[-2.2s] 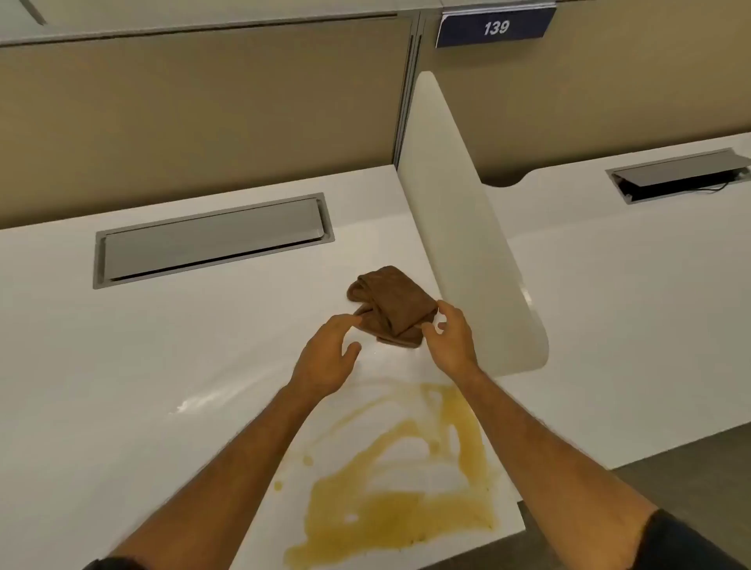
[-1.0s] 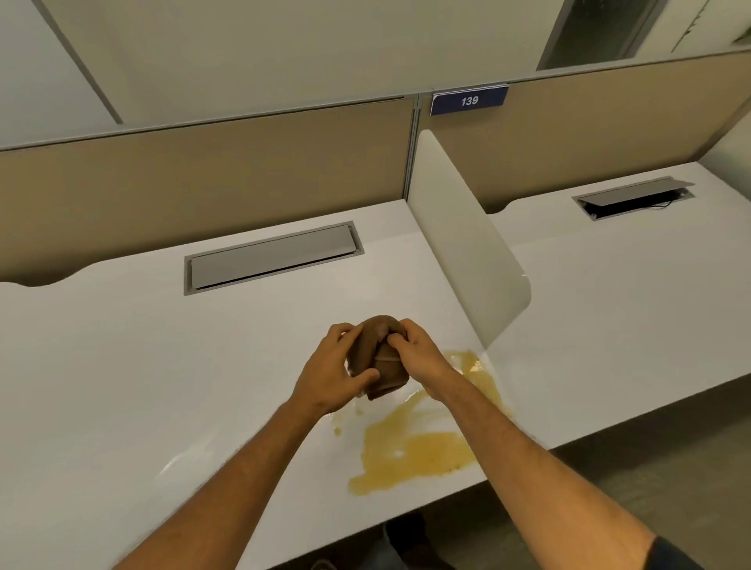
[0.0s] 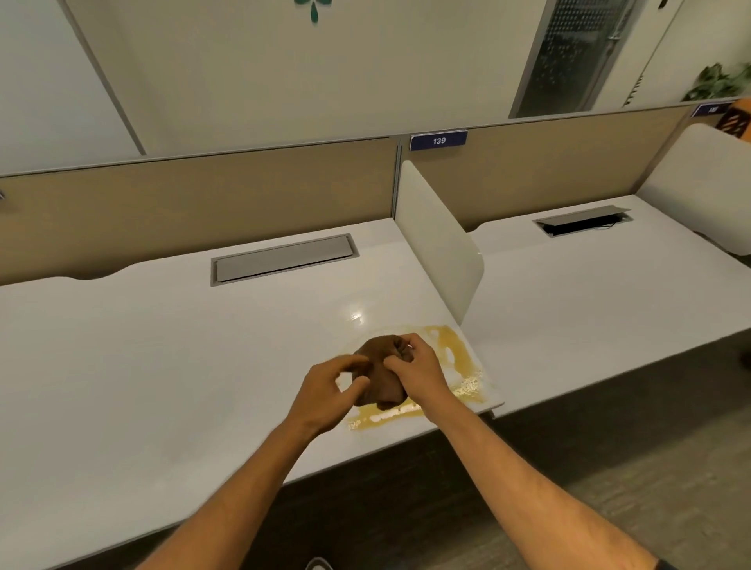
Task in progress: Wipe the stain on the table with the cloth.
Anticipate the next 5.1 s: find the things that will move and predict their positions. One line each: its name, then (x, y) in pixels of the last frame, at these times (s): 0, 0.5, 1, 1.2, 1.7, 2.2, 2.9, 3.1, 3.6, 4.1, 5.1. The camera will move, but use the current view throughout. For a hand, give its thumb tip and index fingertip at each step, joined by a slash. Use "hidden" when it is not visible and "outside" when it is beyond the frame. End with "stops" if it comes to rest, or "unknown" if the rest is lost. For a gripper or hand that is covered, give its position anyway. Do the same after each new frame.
brown cloth: (381, 370) (418, 428) (384, 424) (368, 411) (364, 372) (351, 352) (321, 353) (324, 377) (342, 406) (340, 350) (345, 394)
left hand: (366, 375)/(367, 353) (401, 433)/(409, 406) (378, 420)/(383, 380) (356, 406)/(346, 361) (315, 398)/(304, 370) (310, 393)/(301, 367) (309, 393)/(295, 367) (308, 394)/(295, 367) (307, 397)/(295, 368) (301, 396)/(288, 368) (310, 405)/(295, 369)
right hand: (386, 360)/(389, 345) (430, 364)/(415, 371) (381, 428)/(370, 385) (372, 412)/(366, 380) (362, 375)/(367, 344) (330, 370)/(345, 344) (323, 375)/(311, 355) (334, 399)/(318, 381) (331, 431)/(338, 396) (323, 359)/(333, 340) (346, 414)/(347, 386)

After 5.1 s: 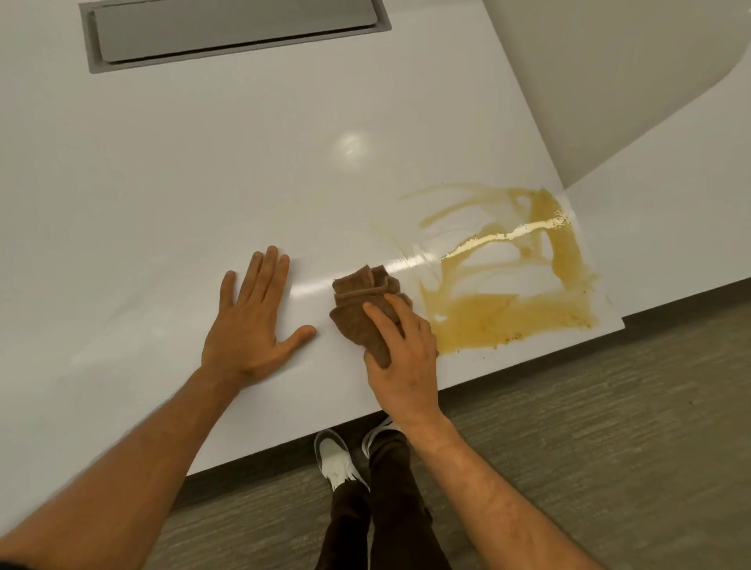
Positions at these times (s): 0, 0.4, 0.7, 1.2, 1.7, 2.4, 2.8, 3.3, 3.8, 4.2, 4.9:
brown cloth: (373, 313) (432, 312) (430, 306) (395, 236) (351, 252) (438, 288) (391, 279) (350, 213) (347, 275) (404, 320) (453, 308)
right hand: (374, 343)/(377, 299) (398, 343)/(436, 294) (393, 324)/(434, 280) (359, 267)/(392, 210) (341, 284)/(337, 239) (422, 301)/(438, 263) (356, 301)/(389, 251) (328, 243)/(337, 194) (336, 312)/(331, 271) (410, 344)/(419, 307) (424, 330)/(462, 285)

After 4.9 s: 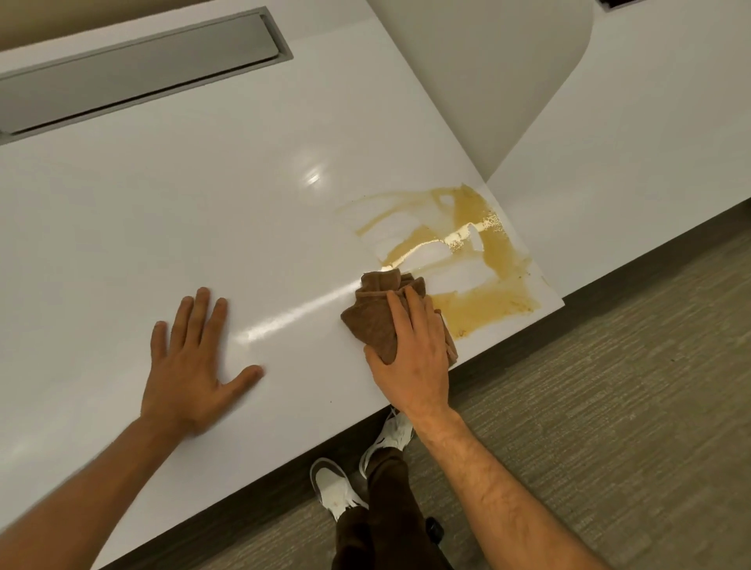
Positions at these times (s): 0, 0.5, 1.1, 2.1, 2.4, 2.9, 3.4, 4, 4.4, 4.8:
brown cloth: (392, 317) (384, 304) (341, 240) (351, 286) (368, 243) (343, 196) (294, 201) (336, 291) (376, 307) (341, 313)
left hand: (255, 363)/(217, 303) (298, 313)/(275, 255) (300, 311)/(274, 254) (293, 305)/(258, 249) (296, 304)/(263, 252) (296, 304)/(262, 253) (294, 300)/(255, 245) (305, 319)/(265, 251) (300, 311)/(268, 252) (281, 297)/(259, 250)
right hand: (367, 345)/(396, 293) (364, 327)/(390, 281) (321, 263)/(336, 222) (353, 291)/(365, 245) (336, 264)/(377, 221) (307, 215)/(349, 166) (277, 224)/(272, 203) (315, 327)/(318, 285) (356, 333)/(373, 287) (331, 342)/(328, 308)

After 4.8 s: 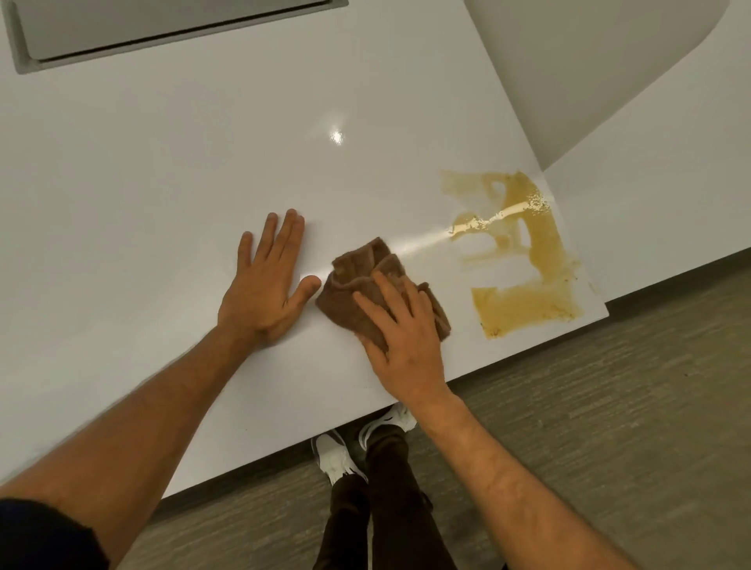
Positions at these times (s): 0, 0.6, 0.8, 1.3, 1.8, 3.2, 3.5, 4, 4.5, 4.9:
brown cloth: (375, 296) (497, 309) (531, 295) (484, 297) (444, 298) (424, 325) (374, 374) (539, 311) (533, 285) (488, 255)
left hand: (316, 273)/(296, 219) (357, 282)/(332, 213) (402, 272)/(385, 206) (406, 280)/(391, 213) (387, 267)/(388, 213) (386, 270)/(388, 215) (384, 269)/(386, 214) (380, 270)/(387, 214) (384, 271)/(386, 216) (386, 272)/(386, 215)
right hand: (362, 325)/(362, 290) (511, 318)/(508, 290) (534, 306)/(555, 271) (444, 302)/(489, 277) (421, 317)/(435, 283) (365, 358)/(396, 322) (354, 407)/(356, 382) (495, 309)/(543, 295) (492, 274)/(548, 255) (451, 270)/(472, 232)

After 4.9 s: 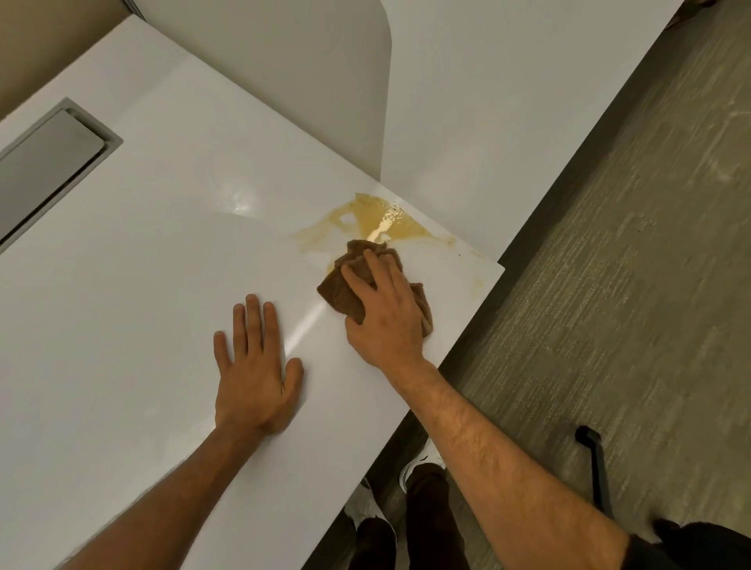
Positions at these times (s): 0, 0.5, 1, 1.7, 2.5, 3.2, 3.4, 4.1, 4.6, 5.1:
brown cloth: (371, 286) (414, 307) (458, 274) (359, 295) (351, 273) (341, 305) (351, 312) (322, 310) (369, 307) (358, 303)
left hand: (293, 358)/(263, 307) (292, 359)/(264, 307) (293, 358)/(263, 307) (293, 357)/(263, 306) (297, 355)/(265, 306) (295, 356)/(259, 305) (295, 356)/(260, 306) (309, 353)/(256, 303) stops
right hand: (348, 319)/(345, 275) (413, 319)/(416, 274) (420, 269)/(454, 234) (328, 321)/(329, 283) (312, 269)/(328, 242) (339, 330)/(316, 319) (354, 323)/(332, 301) (308, 342)/(287, 310) (355, 326)/(345, 290) (342, 323)/(333, 294)

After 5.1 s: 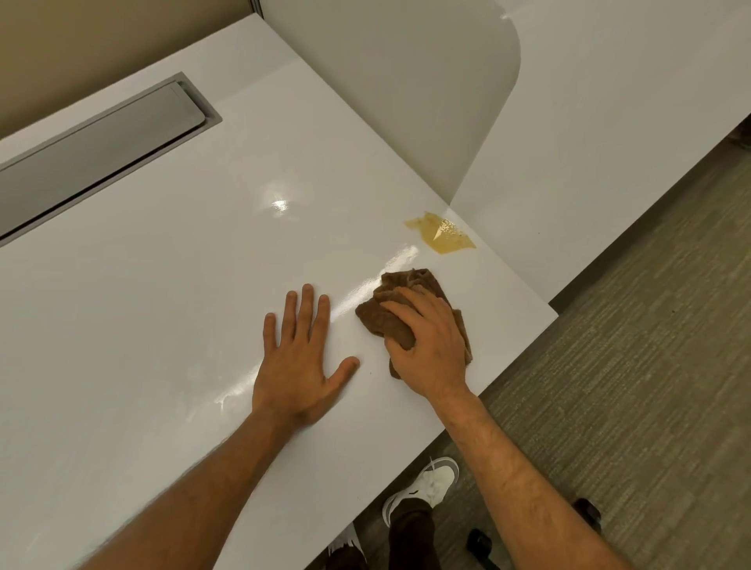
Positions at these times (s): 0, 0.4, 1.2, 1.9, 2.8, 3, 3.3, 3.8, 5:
brown cloth: (411, 316) (383, 343) (465, 243) (423, 310) (386, 249) (368, 313) (419, 346) (432, 257) (370, 410)
left hand: (354, 353)/(321, 295) (354, 354)/(322, 296) (352, 351)/(321, 297) (353, 352)/(321, 295) (353, 352)/(320, 297) (343, 346)/(317, 296) (344, 348)/(314, 296) (271, 345)/(242, 294) (274, 362)/(256, 301)
right hand: (392, 332)/(388, 302) (380, 348)/(371, 320) (442, 236)/(455, 211) (430, 298)/(432, 275) (366, 275)/(363, 236) (353, 343)/(335, 306) (412, 364)/(401, 323) (409, 254)/(438, 232) (362, 440)/(353, 411)

